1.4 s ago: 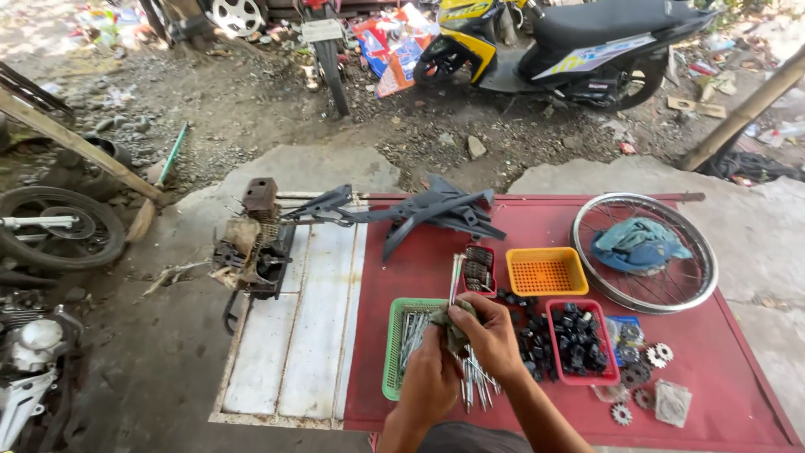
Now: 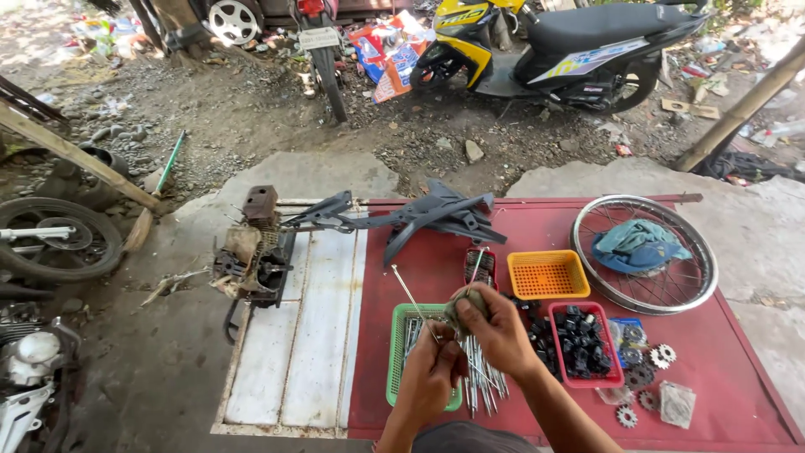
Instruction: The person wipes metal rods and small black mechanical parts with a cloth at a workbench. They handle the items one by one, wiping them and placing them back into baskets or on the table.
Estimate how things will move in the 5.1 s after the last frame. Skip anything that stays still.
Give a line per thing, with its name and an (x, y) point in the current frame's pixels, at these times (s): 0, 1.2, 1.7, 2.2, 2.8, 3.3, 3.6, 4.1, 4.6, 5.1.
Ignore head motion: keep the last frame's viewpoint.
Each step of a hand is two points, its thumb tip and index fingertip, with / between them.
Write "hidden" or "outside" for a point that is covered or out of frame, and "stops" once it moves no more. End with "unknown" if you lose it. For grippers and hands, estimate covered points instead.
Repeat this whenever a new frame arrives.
olive-green cloth: (464, 308) (504, 301) (475, 296) (448, 340) (484, 321) (467, 317) (474, 332) (512, 323) (465, 315) (495, 337)
metal spoke rod: (411, 299) (442, 294) (418, 312) (408, 308) (427, 351) (391, 348) (398, 329) (431, 330) (384, 334) (429, 321)
metal spoke rod: (470, 282) (515, 284) (473, 303) (478, 301) (502, 304) (469, 323) (491, 320) (508, 334) (457, 329) (512, 315)
left hand: (452, 343)/(455, 342) (485, 346)/(481, 352) (455, 360)/(464, 373) (446, 360)/(460, 349) (475, 371)/(467, 382) (448, 384)/(441, 397) (455, 384)/(449, 391) (472, 384)/(483, 404) (435, 392)/(435, 400) (481, 380)/(475, 385)
right hand: (460, 307)/(453, 306) (520, 293)/(509, 282) (492, 284)/(473, 277) (453, 349)/(437, 336) (505, 316)/(485, 306) (482, 316)/(460, 304) (492, 332)/(466, 319) (531, 321)/(503, 310) (483, 310)/(457, 303) (511, 333)/(486, 321)

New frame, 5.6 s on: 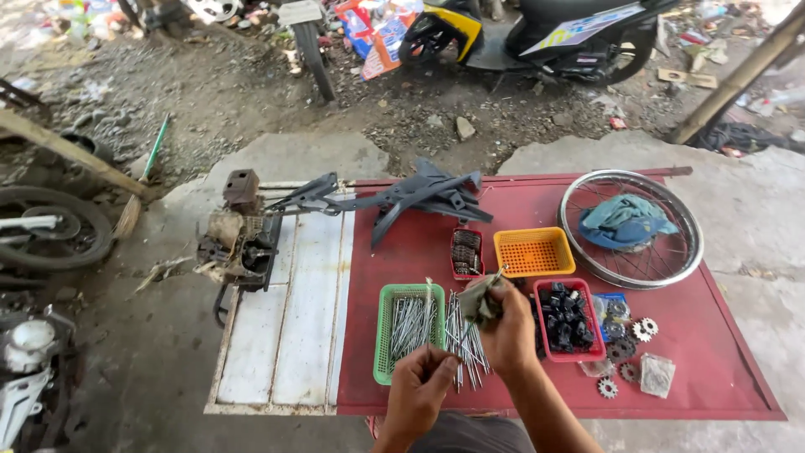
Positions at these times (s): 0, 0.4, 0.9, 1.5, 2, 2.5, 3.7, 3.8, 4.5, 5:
olive-green cloth: (481, 301) (434, 298) (387, 319) (415, 329) (428, 278) (478, 302) (416, 296) (423, 295) (451, 312) (410, 301)
metal spoke rod: (428, 312) (394, 313) (350, 297) (373, 289) hidden hidden hidden hidden hidden hidden
metal spoke rod: (483, 299) (449, 295) (399, 293) (415, 327) (452, 276) (484, 276) (444, 269) (447, 266) (456, 270) (436, 274)
left hand: (453, 365)/(456, 371) (421, 358)/(418, 368) (370, 325)/(370, 334) (367, 308)/(376, 314) (428, 294)/(425, 306) (478, 328)/(489, 324) (425, 330)/(429, 324) (434, 327)/(438, 321) (465, 335)/(465, 321) (421, 341)/(418, 345)
right hand: (497, 293)/(478, 288) (448, 287)/(425, 294) (375, 317)/(376, 314) (408, 324)/(412, 331) (433, 276)/(425, 277) (487, 299)/(468, 297) (431, 288)/(411, 289) (437, 288)/(416, 290) (463, 302)/(445, 307) (425, 292)/(405, 295)

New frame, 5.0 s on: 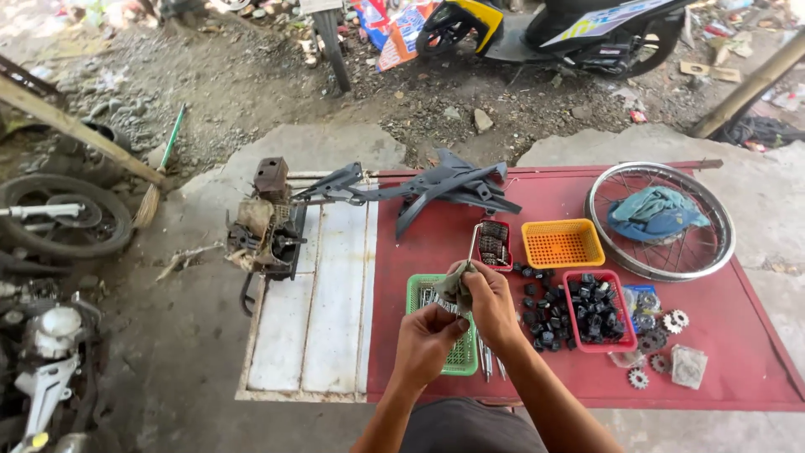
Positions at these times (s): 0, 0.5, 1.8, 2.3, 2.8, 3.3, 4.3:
olive-green cloth: (454, 286) (456, 276) (451, 298) (432, 308) (484, 322) (537, 305) (533, 279)
metal spoke rod: (469, 260) (472, 263) (463, 276) (435, 298) (473, 298) stops
left hand: (463, 325)/(461, 329) (449, 323)/(457, 329) (455, 328)/(463, 328) (421, 319)/(418, 314) (460, 305)/(460, 307) (519, 298)/(508, 288) (512, 270)/(508, 261)
right hand: (470, 277)/(449, 280) (465, 268)/(445, 277) (462, 293)/(442, 279) (426, 304)/(429, 304) (478, 320)/(477, 320) (531, 306)/(537, 300) (529, 279)/(529, 274)

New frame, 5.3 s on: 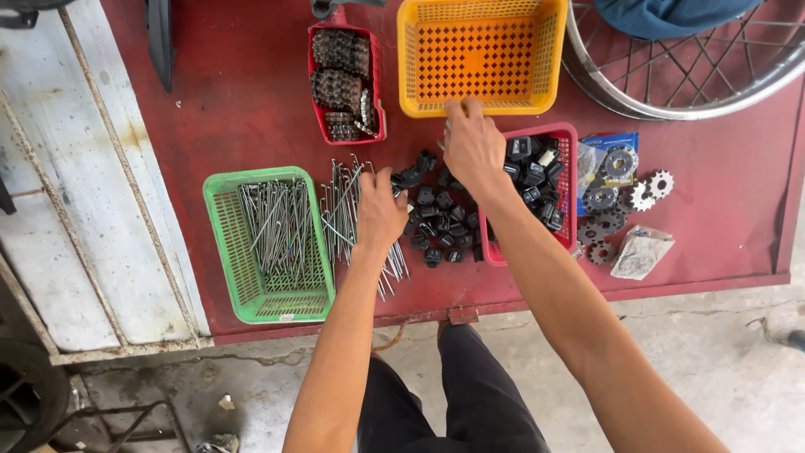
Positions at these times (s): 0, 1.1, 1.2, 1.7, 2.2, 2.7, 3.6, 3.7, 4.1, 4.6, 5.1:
olive-green cloth: (445, 136) outside outside hidden hidden hidden hidden hidden outside hidden hidden
small black mechanical part: (398, 185) outside outside hidden hidden hidden hidden hidden hidden hidden hidden
left hand: (404, 194)/(389, 168) outside outside unknown
right hand: (451, 132)/(452, 109) outside outside unknown

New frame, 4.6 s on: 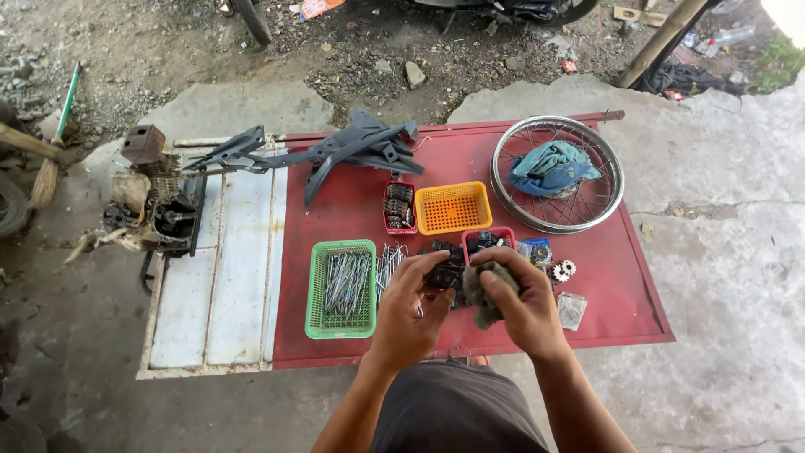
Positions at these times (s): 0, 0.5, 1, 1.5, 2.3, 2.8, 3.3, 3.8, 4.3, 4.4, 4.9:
olive-green cloth: (488, 289) (488, 282) (466, 282) (474, 284) (466, 284) (465, 288) (471, 294) (494, 302) (492, 292) (477, 298) (480, 288)
small black mechanical part: (444, 274) (438, 281) (437, 272) (441, 281) (434, 276) (431, 274) (435, 282) (444, 292) (447, 284) (445, 283) (445, 269)
left hand: (453, 291)/(448, 251) (454, 290)/(451, 255) (453, 289)/(446, 256) (454, 297)/(451, 269) (452, 285)/(451, 260) (447, 291)/(438, 260) (448, 295)/(443, 270) (448, 302)/(448, 277) (452, 303)/(447, 267) (452, 298)/(441, 259) (440, 276)/(443, 256)
right hand: (486, 271)/(473, 259) (501, 258)/(487, 251) (454, 279)/(453, 265) (459, 283)/(457, 272) (451, 274)/(445, 268) (453, 287)/(452, 272) (455, 291)/(456, 279) (484, 291)/(488, 285) (486, 286)/(491, 274) (458, 288)/(457, 275) (452, 288)/(458, 261)

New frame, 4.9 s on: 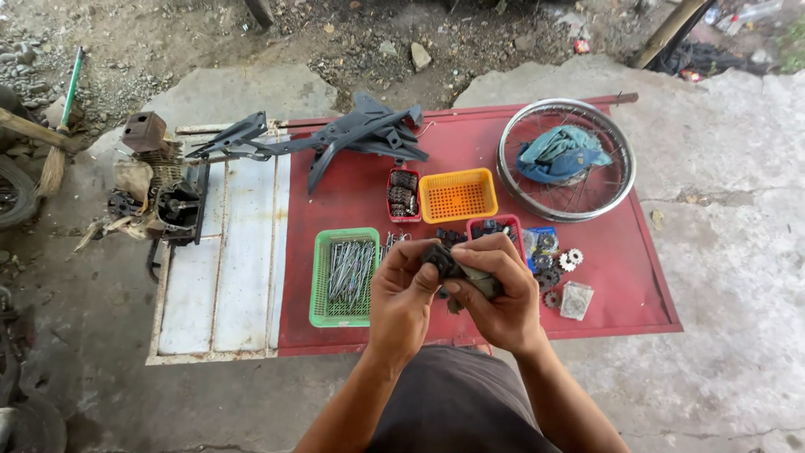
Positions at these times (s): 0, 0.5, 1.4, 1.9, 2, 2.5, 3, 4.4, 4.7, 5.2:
olive-green cloth: (473, 279) (555, 269) (448, 269) (522, 241) (509, 240) (456, 251) (469, 253) (513, 258) (479, 255) (446, 264)
small black mechanical part: (439, 260) (520, 279) (422, 261) (486, 243) (476, 229) (423, 248) (440, 231) (481, 257) (448, 242) (408, 258)
left hand: (434, 267)/(437, 247) (534, 289)/(524, 258) (429, 274)/(429, 247) (496, 258)/(493, 229) (484, 244)/(485, 221) (436, 258)/(429, 237) (447, 243)/(444, 216) (485, 267)/(488, 241) (448, 252)/(446, 236) (407, 262)/(404, 242)
right hand: (445, 279)/(451, 252) (564, 262)/(530, 248) (433, 270)/(434, 249) (516, 235)/(513, 220) (496, 244)/(501, 222) (435, 245)/(431, 231) (453, 246)/(454, 228) (499, 253)/(499, 236) (465, 264)/(469, 237) (446, 265)/(437, 244)

